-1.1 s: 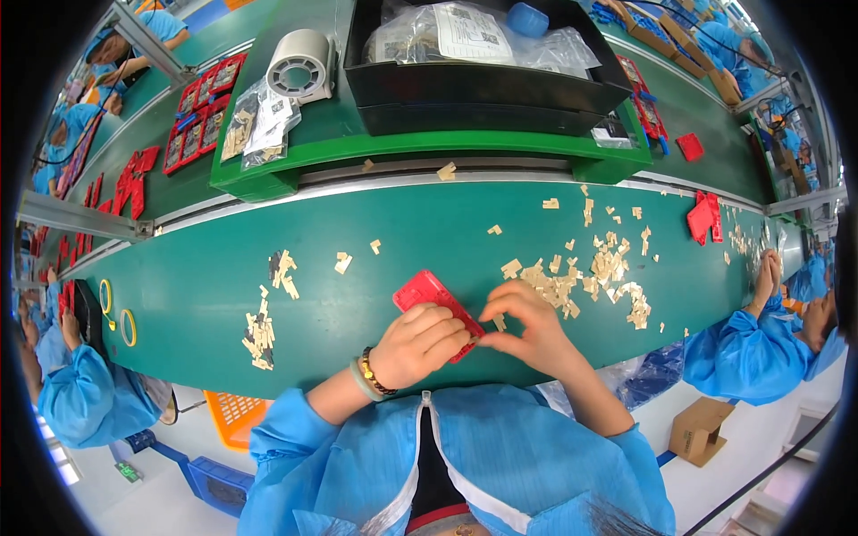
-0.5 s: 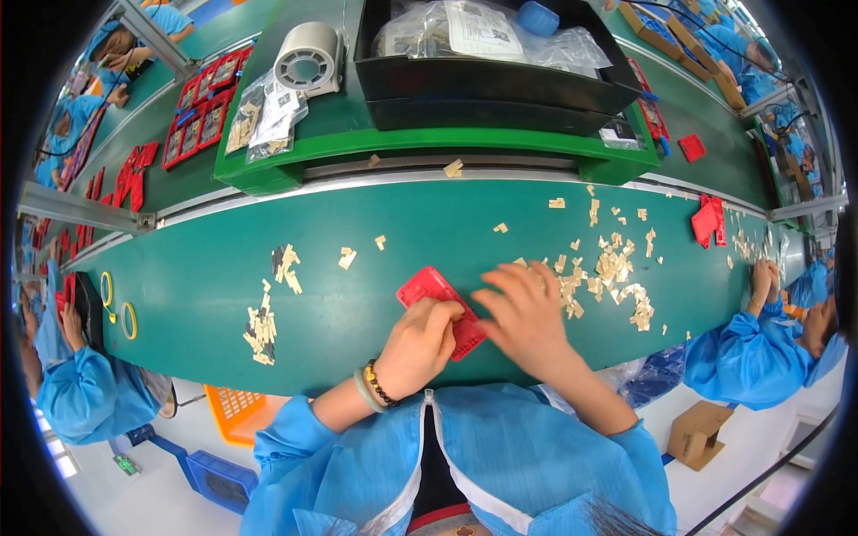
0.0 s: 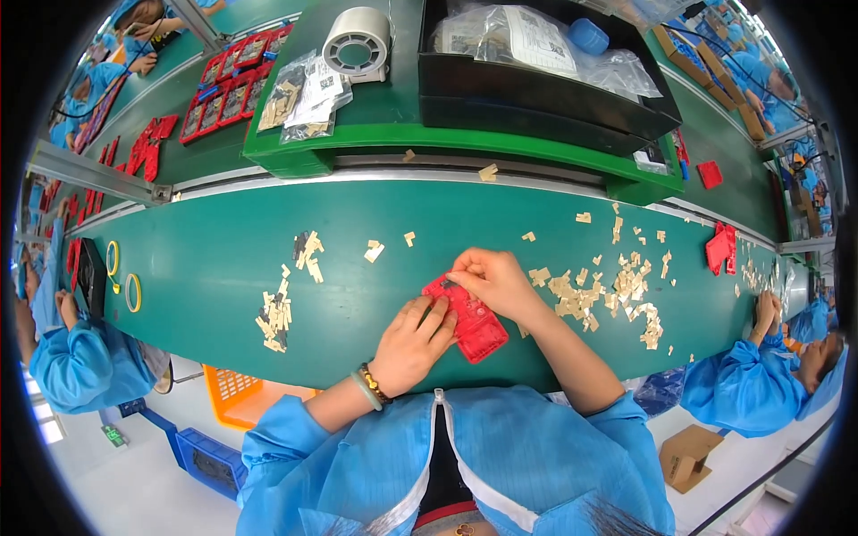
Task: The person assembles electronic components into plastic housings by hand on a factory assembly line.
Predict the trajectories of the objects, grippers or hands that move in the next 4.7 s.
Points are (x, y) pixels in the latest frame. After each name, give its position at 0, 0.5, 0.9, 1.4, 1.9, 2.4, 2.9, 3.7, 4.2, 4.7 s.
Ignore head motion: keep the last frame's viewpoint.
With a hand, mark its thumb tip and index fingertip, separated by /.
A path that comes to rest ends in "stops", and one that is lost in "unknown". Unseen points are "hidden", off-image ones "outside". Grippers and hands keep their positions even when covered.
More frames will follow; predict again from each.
small black adhesive component: (446, 283) (444, 282) (443, 284) (442, 285) (463, 280) (456, 269) (451, 269) (451, 272) (449, 271) (468, 281)
left hand: (452, 340)/(452, 313) (450, 338)/(451, 315) (451, 337)/(454, 315) (452, 337)/(455, 315) (442, 329)/(447, 309) (448, 320)/(448, 303) (447, 319)/(448, 303) (446, 321)/(447, 309) (445, 319)/(449, 304) (465, 310)/(469, 273)
right hand: (451, 275)/(457, 276) (449, 274)/(454, 277) (447, 277)/(454, 277) (448, 279)/(454, 279) (469, 276)/(474, 278) (462, 264)/(465, 267) (458, 264)/(465, 266) (459, 268)/(465, 270) (457, 267)/(463, 268) (501, 287)/(496, 272)

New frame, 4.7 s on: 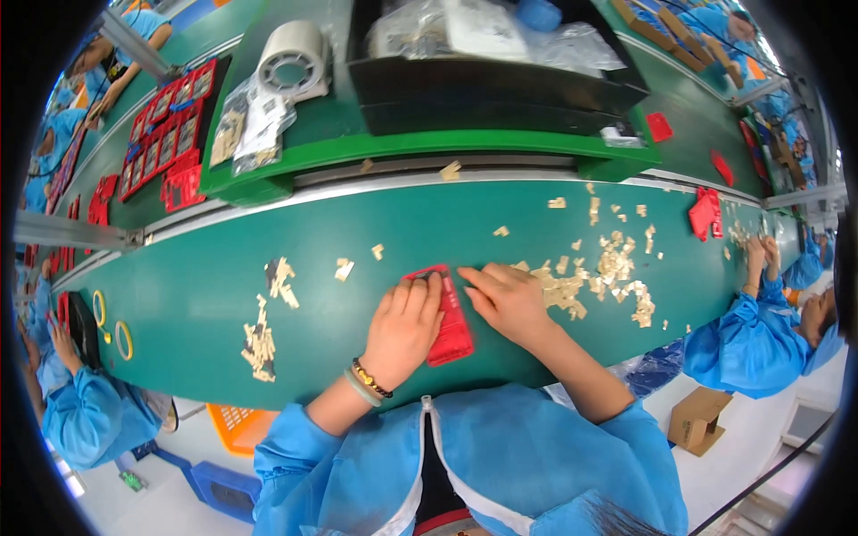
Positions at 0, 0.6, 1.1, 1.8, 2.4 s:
red plastic phone housing: (701, 216) (709, 217) (717, 248) (433, 361) (433, 361)
small black adhesive component: (439, 287) (464, 296) hidden hidden hidden
small black adhesive component: hidden hidden hidden (285, 259) (460, 295)
left hand: (440, 317)/(437, 280) (442, 375)/(460, 341) (309, 222)/(318, 205) (276, 257)/(273, 255) (451, 299)/(457, 296)
right hand: (473, 288)/(466, 273) (696, 233)/(698, 206) (738, 256)/(746, 250) (497, 362)/(489, 342) (468, 293)/(462, 287)

